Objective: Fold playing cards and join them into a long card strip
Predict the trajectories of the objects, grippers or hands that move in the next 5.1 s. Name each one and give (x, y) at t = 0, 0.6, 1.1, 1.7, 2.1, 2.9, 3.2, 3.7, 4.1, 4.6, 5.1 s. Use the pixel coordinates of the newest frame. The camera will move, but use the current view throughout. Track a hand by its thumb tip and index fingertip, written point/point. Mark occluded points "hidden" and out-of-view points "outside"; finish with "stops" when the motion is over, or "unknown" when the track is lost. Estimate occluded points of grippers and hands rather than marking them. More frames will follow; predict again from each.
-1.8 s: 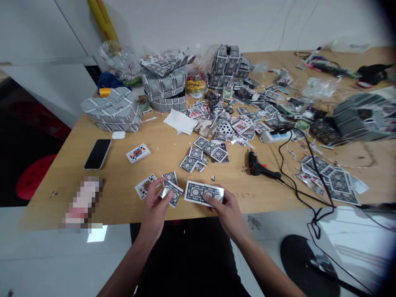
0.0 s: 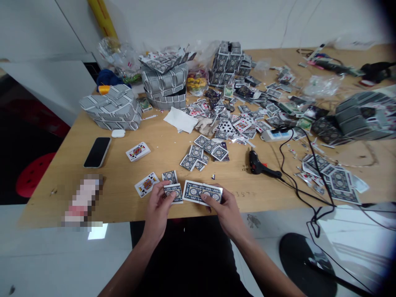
long strip of joined playing cards: (202, 194) (202, 194) (202, 195) (201, 197) (200, 196) (198, 197) (196, 198) stops
folded playing card: (173, 194) (174, 194) (173, 194) (174, 196) (174, 195) (175, 197) (175, 197) (177, 198) stops
left hand: (176, 191)/(170, 184) (176, 192)/(170, 184) (176, 191)/(169, 184) (176, 193)/(171, 185) (178, 193)/(172, 185) (181, 196)/(176, 186) (182, 197)/(176, 187) (183, 198)/(178, 187) stops
right hand: (202, 193)/(204, 194) (202, 193)/(205, 194) (199, 195)/(204, 197) (199, 197)/(203, 197) (199, 196)/(205, 197) (198, 198)/(203, 200) (197, 198)/(202, 200) (196, 199)/(199, 201) stops

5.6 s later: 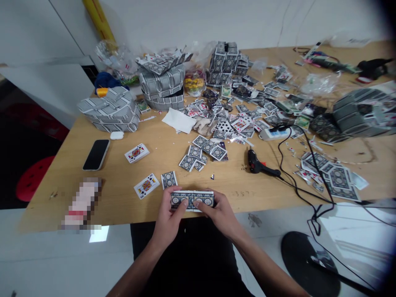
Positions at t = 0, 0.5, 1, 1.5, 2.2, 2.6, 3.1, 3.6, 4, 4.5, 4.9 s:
long strip of joined playing cards: (193, 200) (193, 200) (193, 200) (192, 200) (192, 199) (192, 201) (192, 207) (198, 197) (197, 190) (196, 195) (201, 196)
left hand: (185, 199)/(180, 189) (186, 199)/(180, 189) (186, 199)/(180, 189) (187, 199)/(181, 189) (185, 201)/(176, 184) (176, 205)/(180, 204) (183, 208)/(185, 204) (172, 194)/(171, 186) (156, 187)/(154, 177) (152, 186)/(149, 177) (151, 184)/(148, 177)
right hand: (194, 201)/(198, 203) (194, 201)/(197, 201) (193, 201)/(198, 202) (192, 202)/(198, 204) (193, 201)/(195, 197) (199, 203)/(199, 184) (193, 214)/(188, 201) (198, 201)/(200, 188) (201, 194)/(199, 181) (205, 197)/(192, 184) (210, 199)/(197, 189)

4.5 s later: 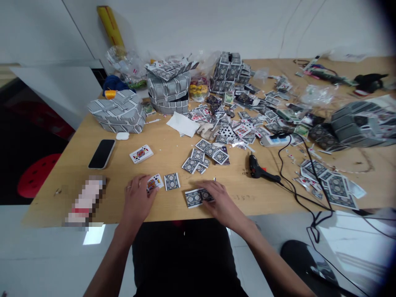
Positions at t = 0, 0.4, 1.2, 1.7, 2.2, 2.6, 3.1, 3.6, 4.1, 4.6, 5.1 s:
long strip of joined playing cards: (198, 197) (203, 198) (202, 209) (201, 207) (200, 208) (201, 208) (200, 211) (199, 215) (199, 215) (198, 207) (198, 212)
face playing card: (153, 183) (153, 183) (171, 197) (170, 203) (171, 203) (175, 206) (174, 210) (174, 212) (177, 209) (178, 208) (181, 224)
left hand: (155, 187)/(152, 178) (154, 185)/(151, 178) (174, 204)/(172, 196) (173, 203)/(173, 197) (173, 203)/(174, 196) (177, 206)/(179, 201) (177, 208)/(178, 208) (176, 205)/(177, 209) (180, 198)/(179, 207) (181, 209)/(185, 207) (185, 223)/(192, 218)
right hand: (207, 200)/(194, 186) (211, 202)/(199, 191) (199, 204)/(196, 202) (199, 204)/(196, 201) (198, 206)/(195, 202) (198, 206)/(195, 202) (197, 209)/(192, 204) (194, 214)/(190, 211) (193, 212)/(192, 211) (197, 211)/(195, 206) (208, 211)/(195, 207)

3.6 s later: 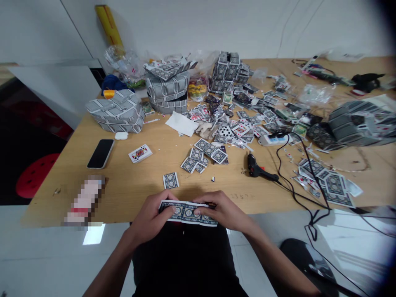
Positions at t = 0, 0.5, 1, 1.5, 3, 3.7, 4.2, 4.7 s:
long strip of joined playing cards: (198, 214) (197, 214) (197, 205) (197, 210) (197, 219) (198, 225) stops
face playing card: (173, 210) (176, 208) (177, 207) (180, 222) (183, 214) (184, 229) stops
left hand: (174, 204)/(176, 208) (179, 197)/(178, 206) (180, 207)/(184, 206) (184, 221)/(191, 217) (188, 215)/(189, 214) (194, 232)/(198, 229) (191, 230)/(202, 227) (197, 231)/(200, 229)
right hand: (193, 213)/(189, 210) (192, 211)/(190, 210) (196, 210)/(193, 205) (207, 210)/(194, 205) (194, 234)/(198, 237) (197, 230)/(196, 227) (197, 229)/(194, 223) (194, 232)/(189, 227)

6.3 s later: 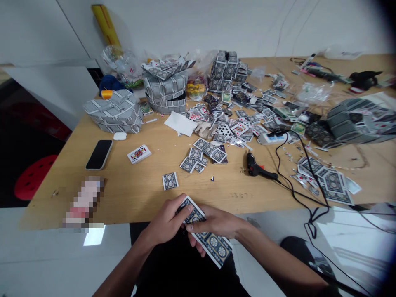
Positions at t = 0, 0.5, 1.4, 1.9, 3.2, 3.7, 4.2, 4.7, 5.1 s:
long strip of joined playing cards: (208, 238) (208, 237) (208, 239) (209, 238) (194, 204) (194, 197) (192, 194) (193, 197) (195, 194)
left hand: (193, 206)/(188, 215) (194, 207)/(188, 217) (196, 207)/(189, 218) (196, 207)/(190, 219) (185, 201)/(181, 213) (188, 199)/(186, 207) (183, 197)/(184, 204) (185, 199)/(184, 208) (184, 200)/(185, 201)
right hand: (187, 231)/(191, 237) (187, 229)/(183, 232) (187, 229)/(181, 234) (188, 229)/(182, 235) (195, 204)/(204, 206) (201, 192)/(200, 188) (203, 188)/(203, 184) (200, 196)/(200, 187) (198, 205)/(194, 185)

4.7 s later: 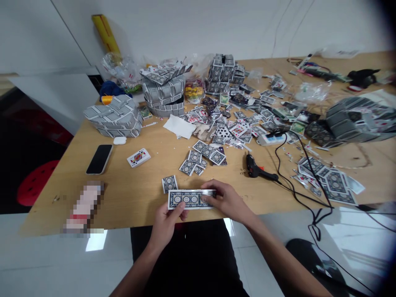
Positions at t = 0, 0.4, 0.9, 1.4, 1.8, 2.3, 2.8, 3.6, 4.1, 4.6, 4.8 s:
long strip of joined playing cards: (192, 200) (195, 197) (199, 189) (197, 195) (196, 200) (199, 206) (200, 211) (198, 210) (195, 206) (187, 194) (189, 196)
folded playing card: (170, 183) (170, 183) (169, 186) (166, 190) (167, 189) (171, 192) (175, 195) (180, 199) (178, 199) hidden hidden
left hand: (184, 202)/(184, 211) (183, 203)/(184, 204) (174, 190)/(170, 178) (170, 186)/(164, 183) (169, 184)/(165, 180) (174, 187)/(167, 184) (177, 191)/(172, 189) (185, 196)/(182, 196) (189, 203)/(179, 195) (177, 196)/(169, 183) (174, 199)/(174, 188)
right hand: (199, 199)/(199, 190) (198, 208)/(193, 188) (198, 201)/(197, 181) (202, 194)/(197, 186) (199, 195)/(195, 188) (198, 200)/(194, 195) (198, 206)/(187, 195) (196, 206)/(191, 192) (195, 204)/(192, 195) (197, 204)/(190, 187) (198, 205)/(190, 189)

